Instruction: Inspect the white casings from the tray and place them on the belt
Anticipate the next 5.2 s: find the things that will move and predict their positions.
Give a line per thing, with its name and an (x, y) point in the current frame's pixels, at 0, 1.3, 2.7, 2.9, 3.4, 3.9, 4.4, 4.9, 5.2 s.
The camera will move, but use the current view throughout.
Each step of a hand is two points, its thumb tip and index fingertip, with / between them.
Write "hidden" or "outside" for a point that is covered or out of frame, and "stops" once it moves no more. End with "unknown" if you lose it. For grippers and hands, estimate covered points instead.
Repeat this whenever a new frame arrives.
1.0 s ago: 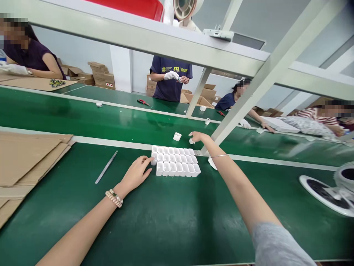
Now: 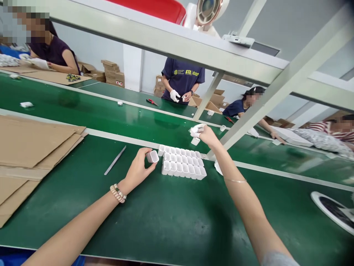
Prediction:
white plastic casing: (153, 157) (158, 161) (159, 162) (160, 163) (162, 165) (195, 141) (198, 145) (228, 153) (228, 153)
small white charger insert: (194, 132) (168, 160) (166, 159) (166, 160) (167, 163) hidden hidden hidden hidden
left hand: (154, 161)/(152, 151) (160, 169)/(164, 156) (162, 170)/(161, 158) (162, 172)/(160, 161) (162, 172)/(162, 162) (158, 167)/(160, 156) (157, 168)/(160, 158) stops
right hand: (189, 134)/(193, 130) (170, 167)/(166, 154) (168, 173)/(166, 156) (167, 178)/(164, 158) (164, 170)/(163, 163) (197, 143)/(198, 135) (201, 148)/(201, 142) (216, 132)/(218, 134) (223, 129)/(219, 134)

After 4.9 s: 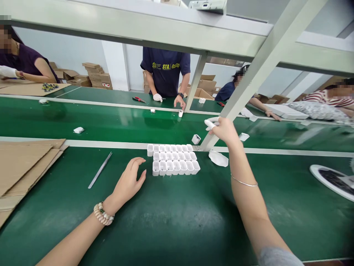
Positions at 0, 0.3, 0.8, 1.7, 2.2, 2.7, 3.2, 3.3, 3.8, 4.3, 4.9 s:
small white charger insert: (79, 130) (79, 130) (79, 130) (79, 130) (79, 130) (76, 136) (109, 149) (109, 149) (117, 147) (114, 149) (111, 147)
left hand: (144, 171)/(146, 161) (144, 170)/(144, 162) (144, 170)/(144, 163) (151, 157)/(150, 147) (152, 158)/(151, 149) (148, 149)/(147, 144) (148, 151)/(146, 143) (148, 151)/(147, 144) (146, 150)/(147, 143) (147, 151)/(148, 143) (148, 150)/(145, 142)
right hand: (204, 122)/(207, 123) (210, 117)/(208, 123) (209, 119)/(208, 125) (210, 123)/(210, 126) (134, 136)/(135, 134) (119, 134)/(120, 130) (160, 147)/(154, 140) (159, 147)/(152, 140) (158, 148)/(152, 141) stops

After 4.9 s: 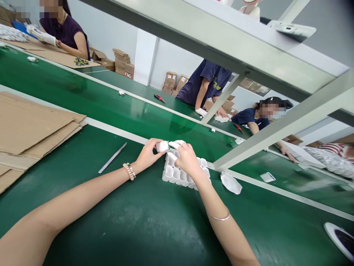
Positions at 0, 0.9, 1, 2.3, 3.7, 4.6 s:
white plastic casing: (161, 147) (203, 144) (205, 144) (267, 172) stops
white plastic casing: hidden (172, 152) (172, 152) (169, 151) (144, 150) (146, 152)
block of white casings: (183, 172) (183, 172) (183, 172) (179, 168) (161, 174) (161, 175)
left hand: (165, 152)/(164, 143) (165, 155)/(167, 144) (165, 154)/(166, 144) (166, 150)/(164, 142) (137, 165)/(141, 142) (135, 169)/(141, 143)
right hand: (172, 152)/(170, 145) (198, 146)/(195, 145) (199, 146)/(196, 146) (209, 166)/(198, 162) (189, 191)/(188, 167) (187, 199)/(194, 171)

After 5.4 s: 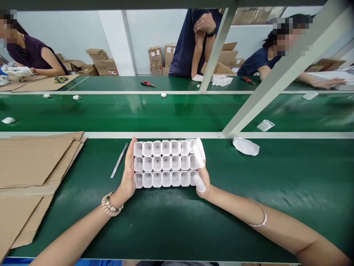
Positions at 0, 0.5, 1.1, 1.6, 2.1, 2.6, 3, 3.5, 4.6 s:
right hand: (194, 176)/(193, 149) (189, 154)/(184, 143) (190, 156)/(186, 142) (191, 160)/(186, 143) (185, 156)/(180, 145) (185, 155)/(181, 146) (186, 155)/(181, 146) (188, 155)/(181, 149) (186, 160)/(182, 145)

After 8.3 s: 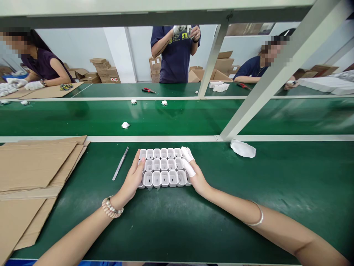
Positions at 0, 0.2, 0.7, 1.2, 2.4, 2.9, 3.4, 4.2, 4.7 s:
small white charger insert: (125, 125) (125, 125) (125, 125) (125, 125) (125, 125) (125, 125) (125, 125) (173, 128) (176, 126)
right hand: (183, 162)/(180, 148) (183, 162)/(181, 148) (184, 163)/(181, 149) (185, 163)/(182, 148) (184, 163)/(181, 149) (190, 153)/(189, 143) (177, 134)/(179, 122) (175, 126)/(182, 124) (177, 127)/(179, 125)

